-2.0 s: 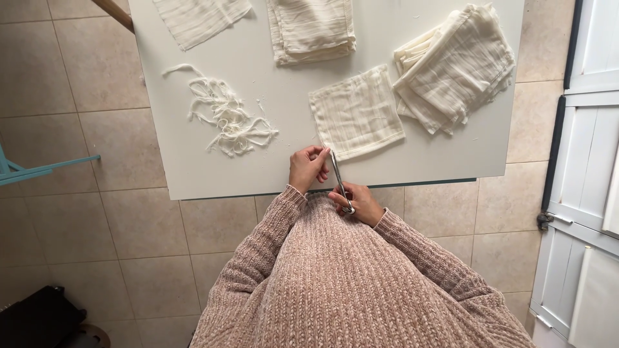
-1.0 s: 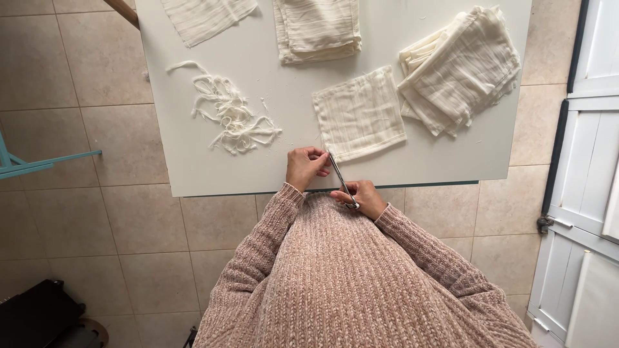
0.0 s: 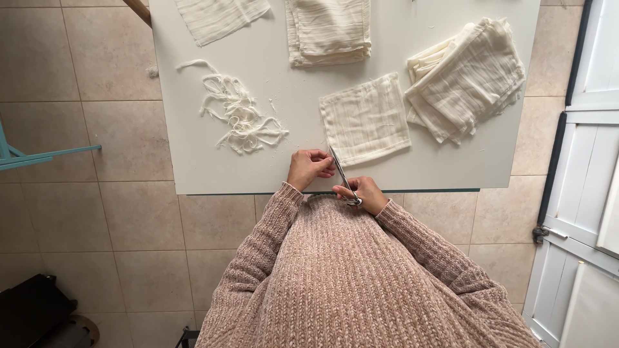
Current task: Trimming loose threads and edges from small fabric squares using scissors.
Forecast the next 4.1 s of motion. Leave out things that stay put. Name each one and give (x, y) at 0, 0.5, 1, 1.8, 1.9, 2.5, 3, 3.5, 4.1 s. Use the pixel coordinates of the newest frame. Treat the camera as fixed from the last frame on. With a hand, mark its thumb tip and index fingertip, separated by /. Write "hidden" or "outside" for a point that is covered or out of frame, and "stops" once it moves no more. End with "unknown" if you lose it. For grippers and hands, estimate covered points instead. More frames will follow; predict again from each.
metal scissors: (343, 176) (343, 171) (340, 164) (337, 152) (337, 151) (336, 145) (337, 145) (334, 137) (330, 126)
right hand: (335, 190)/(341, 199) (334, 185)/(340, 195) (332, 178)/(339, 190) (328, 163)/(334, 176) (327, 164)/(334, 176) (326, 159)/(335, 172) (327, 160)/(335, 172) (322, 150)/(332, 162) (321, 138)/(330, 149)

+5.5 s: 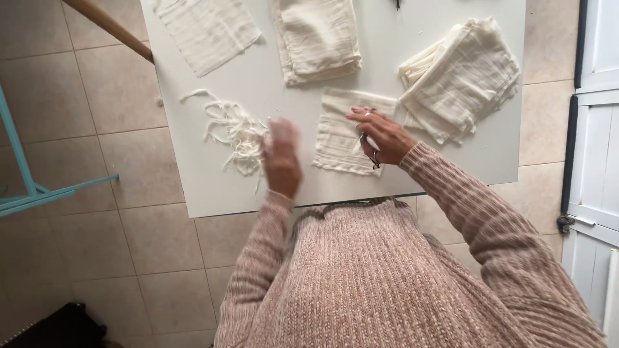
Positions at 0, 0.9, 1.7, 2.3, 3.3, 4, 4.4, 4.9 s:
metal scissors: (369, 143) (367, 197) (347, 194) (347, 195) (347, 183) (346, 179) (345, 175) (344, 169)
cream fabric square: (352, 131) (358, 120) (360, 124) stops
left hand: (291, 146)/(293, 122) (316, 174)/(315, 166) (337, 171)/(337, 174) (336, 171)/(336, 174) (335, 169)/(337, 170) (334, 165)/(335, 166) (334, 166)/(336, 168) (335, 170)/(336, 171)
right hand: (358, 135)/(354, 127) (358, 212)/(360, 212) (336, 206)/(341, 216) (336, 206)/(344, 218) (336, 197)/(345, 207) (335, 192)/(343, 202) (333, 188)/(342, 199) (335, 179)/(343, 190)

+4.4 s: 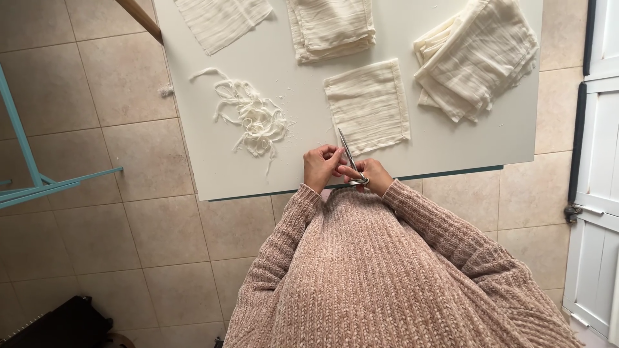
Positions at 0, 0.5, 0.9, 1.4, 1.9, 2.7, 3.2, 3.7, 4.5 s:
metal scissors: (351, 159) (350, 152) (350, 150) (348, 145) (344, 137) (339, 128) (337, 123) (334, 119) (482, 60)
cream fabric square: (368, 106) (367, 108) (367, 107) (365, 108) (365, 110) (365, 109) (366, 110) (368, 110) (366, 119)
left hand: (340, 150)/(341, 152) (341, 154)/(341, 155) (342, 155)/(342, 157) (341, 159)/(345, 159) (343, 160)/(344, 163) (343, 163)/(343, 165) (345, 167)/(344, 168) (347, 171)/(347, 171) (249, 141)/(240, 148)
right hand: (339, 172)/(348, 184) (341, 163)/(348, 175) (340, 161)/(350, 172) (338, 158)/(349, 167) (336, 152)/(346, 160) (330, 143)/(338, 153) (328, 138)/(336, 147) (325, 133)/(335, 143) (449, 73)/(473, 56)

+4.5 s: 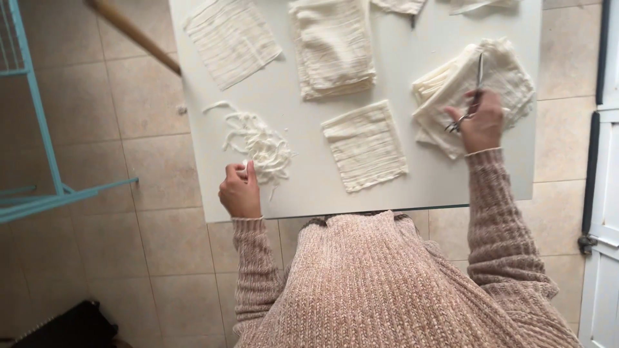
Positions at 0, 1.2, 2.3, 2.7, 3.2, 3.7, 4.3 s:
metal scissors: (475, 97) (533, 55) (502, 171) (429, 175) (372, 217) (366, 214) (363, 206)
cream fabric square: (365, 146) outside (334, 69) stops
cream fabric square: (476, 97) (476, 97) (499, 84) (379, 148) stops
left hand: (252, 163)/(244, 170) outside (508, 55)/(509, 42) (362, 175)/(360, 167) (354, 180)/(352, 183) (353, 179)/(352, 179) (350, 182)/(351, 184)
right hand: (444, 108)/(466, 93) (496, 43)/(514, 28) (499, 168)/(484, 181) (426, 179)/(422, 178) (370, 234)/(369, 212) (359, 224)/(361, 220) (354, 218)/(361, 223)

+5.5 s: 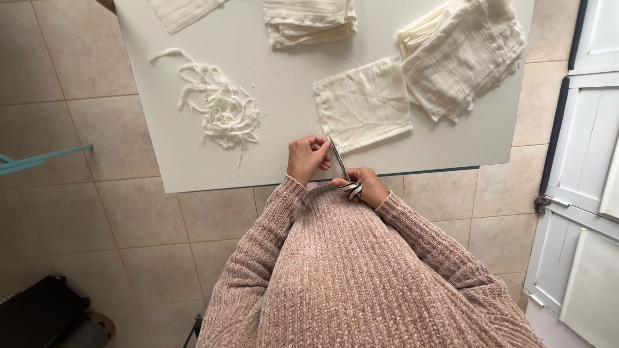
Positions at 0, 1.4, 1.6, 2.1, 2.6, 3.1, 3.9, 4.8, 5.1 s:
metal scissors: (343, 169) (340, 156) (340, 155) (337, 142) (335, 135) (334, 127) (358, 101) (364, 127) (363, 183)
cream fabric square: (364, 104) (365, 106) (365, 106) (365, 105) (366, 104) (368, 105) (367, 109) (344, 109) (353, 106)
left hand: (326, 144)/(327, 146) (329, 147)/(330, 147) (329, 148)/(331, 147) (331, 150)/(333, 149) (331, 151)/(333, 151) (332, 152)/(334, 152) (253, 134)/(254, 133) (334, 168)/(337, 148) (301, 154)/(302, 138)
right hand: (334, 184)/(344, 190) (328, 170)/(338, 177) (329, 169)/(337, 176) (328, 160)/(337, 166) (329, 150)/(337, 157) (327, 139)/(336, 147) (345, 110)/(355, 103) (361, 128)/(366, 120) (350, 201)/(354, 202)

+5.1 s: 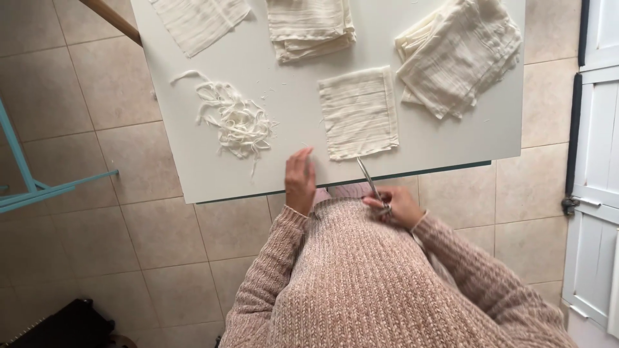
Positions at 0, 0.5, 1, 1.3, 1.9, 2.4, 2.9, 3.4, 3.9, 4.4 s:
metal scissors: (372, 187) (343, 182) (344, 182) (345, 185) (343, 178) (343, 174) (340, 170) (340, 164) (338, 161) (335, 154)
left hand: (312, 162)/(312, 147) (329, 157)/(330, 156) (334, 159)/(334, 160) (332, 160)/(332, 161) (332, 161)/(332, 161) (333, 164)/(333, 162) (333, 166)/(334, 164) (331, 166)/(332, 165) (333, 169)/(332, 168) (330, 172)/(332, 169)
right hand: (361, 205)/(365, 205) (333, 193)/(336, 201) (333, 192)/(339, 204) (334, 196)/(341, 207) (333, 188)/(339, 200) (333, 183)/(339, 196) (331, 179)/(337, 192) (331, 174)/(341, 187) (332, 173)/(343, 185) (326, 164)/(337, 177)

